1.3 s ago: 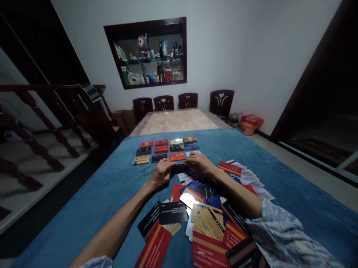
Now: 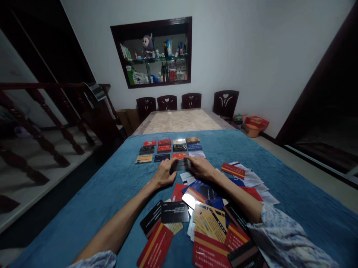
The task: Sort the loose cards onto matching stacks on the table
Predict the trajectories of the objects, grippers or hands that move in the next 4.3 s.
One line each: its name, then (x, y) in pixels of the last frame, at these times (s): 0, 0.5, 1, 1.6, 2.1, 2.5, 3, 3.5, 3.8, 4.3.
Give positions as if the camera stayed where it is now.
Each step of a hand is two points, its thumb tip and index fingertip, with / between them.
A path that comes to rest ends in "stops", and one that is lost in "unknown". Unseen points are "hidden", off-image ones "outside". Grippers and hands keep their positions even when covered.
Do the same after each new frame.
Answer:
light blue card: (182, 165) (181, 164) (182, 164) (189, 158) (195, 152) stops
left hand: (174, 172)/(178, 161) (175, 172)/(178, 158) (176, 171)/(178, 160) (182, 166)/(185, 156) (189, 159)/(191, 152) (191, 158)/(192, 153) (190, 158)/(192, 156) (191, 159)/(193, 155) (191, 159)/(193, 157) (186, 166)/(188, 162)
right hand: (191, 168)/(183, 158) (190, 167)/(184, 156) (191, 169)/(185, 157) (196, 164)/(191, 154) (203, 157)/(198, 150) (203, 157)/(200, 151) (203, 157)/(200, 153) (203, 157)/(200, 154) (203, 156)/(200, 154) (200, 157)/(198, 153)

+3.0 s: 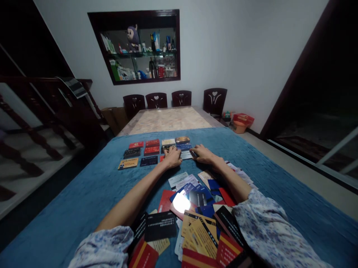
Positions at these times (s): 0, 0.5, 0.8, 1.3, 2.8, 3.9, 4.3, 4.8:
light blue card: (178, 179) (178, 179) (178, 179) (178, 179) (175, 176) (174, 174) (174, 176) (172, 170)
left hand: (180, 160)/(181, 158) (181, 161)/(183, 157) (181, 161)/(183, 158) (175, 169)/(177, 164) (169, 187)/(173, 179) (169, 179)/(169, 178) (164, 178)/(168, 178) (161, 176)/(169, 168)
right hand: (193, 158)/(190, 154) (193, 158)/(190, 155) (193, 158)/(190, 155) (190, 158)/(188, 154) (181, 178)/(175, 176) (180, 178)/(176, 175) (179, 175)/(176, 177) (179, 169)/(174, 168)

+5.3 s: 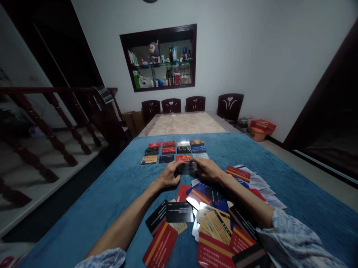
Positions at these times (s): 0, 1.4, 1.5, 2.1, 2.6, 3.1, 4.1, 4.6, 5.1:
light blue card: (187, 168) (187, 168) (187, 168) (195, 161) (201, 156) (201, 155) (202, 155) stops
left hand: (178, 175)/(185, 165) (181, 175)/(184, 163) (182, 175)/(184, 163) (189, 168)/(191, 158) (195, 162)/(197, 156) (195, 161)/(196, 158) stops
right hand: (198, 171)/(189, 163) (195, 174)/(189, 163) (196, 174)/(189, 162) (201, 167)/(196, 157) (207, 162)/(204, 155) (206, 160)/(204, 157) (207, 160)/(205, 157) (207, 160)/(205, 157) (219, 160)/(215, 156)

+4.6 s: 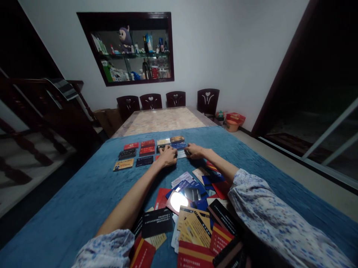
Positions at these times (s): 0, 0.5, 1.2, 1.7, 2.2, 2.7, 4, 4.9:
left hand: (175, 159)/(177, 157) (176, 158)/(178, 157) (198, 167)/(203, 164) (208, 169)/(211, 168) (207, 167)/(209, 169) (207, 161)/(209, 163) (201, 159)/(207, 157) (202, 164)/(207, 155)
right hand: (188, 157)/(186, 154) (199, 157)/(195, 153) (219, 166)/(217, 165) (219, 171)/(218, 167) (220, 171)/(216, 165) (222, 166)/(217, 164) (222, 165)/(214, 157) (219, 166)/(216, 154)

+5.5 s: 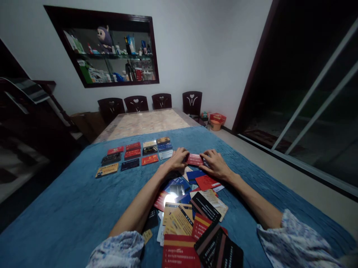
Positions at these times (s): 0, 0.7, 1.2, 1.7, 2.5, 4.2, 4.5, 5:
red card with gold stripe: (195, 159) (187, 160) (172, 163) (157, 161) (136, 154) (131, 148) stops
left hand: (186, 164)/(190, 157) (180, 165)/(182, 161) (167, 168)/(169, 162) (151, 168)/(155, 161) (133, 160)/(136, 156) (127, 154)/(130, 153) stops
right hand: (200, 165)/(198, 156) (194, 165)/(191, 157) (181, 168)/(178, 159) (166, 167)/(164, 159) (148, 157)/(148, 152) (141, 149)/(140, 148) stops

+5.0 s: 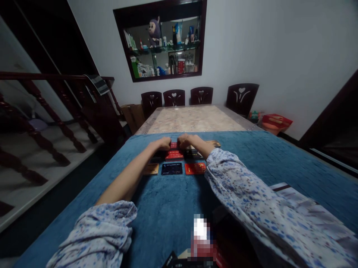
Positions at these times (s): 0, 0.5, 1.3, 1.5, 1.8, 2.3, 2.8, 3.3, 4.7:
pale lavender card with dark stripe: hidden hidden hidden hidden hidden (288, 194) (288, 194) (286, 191) (276, 181)
left hand: (166, 151)/(169, 149) (167, 150)/(170, 148) (167, 143)/(170, 143) (174, 142)/(172, 146) (185, 149)/(181, 154) (213, 162)/(207, 165) (230, 174)/(232, 176) (264, 190)/(261, 188) (256, 177)/(260, 180)
right hand: (183, 149)/(180, 147) (183, 149)/(180, 146) (185, 141)/(182, 140) (186, 138)/(186, 140) (200, 143)/(198, 144) (248, 160)/(236, 158) (296, 184)/(273, 177) (291, 190)/(279, 181) (285, 179)/(274, 171)

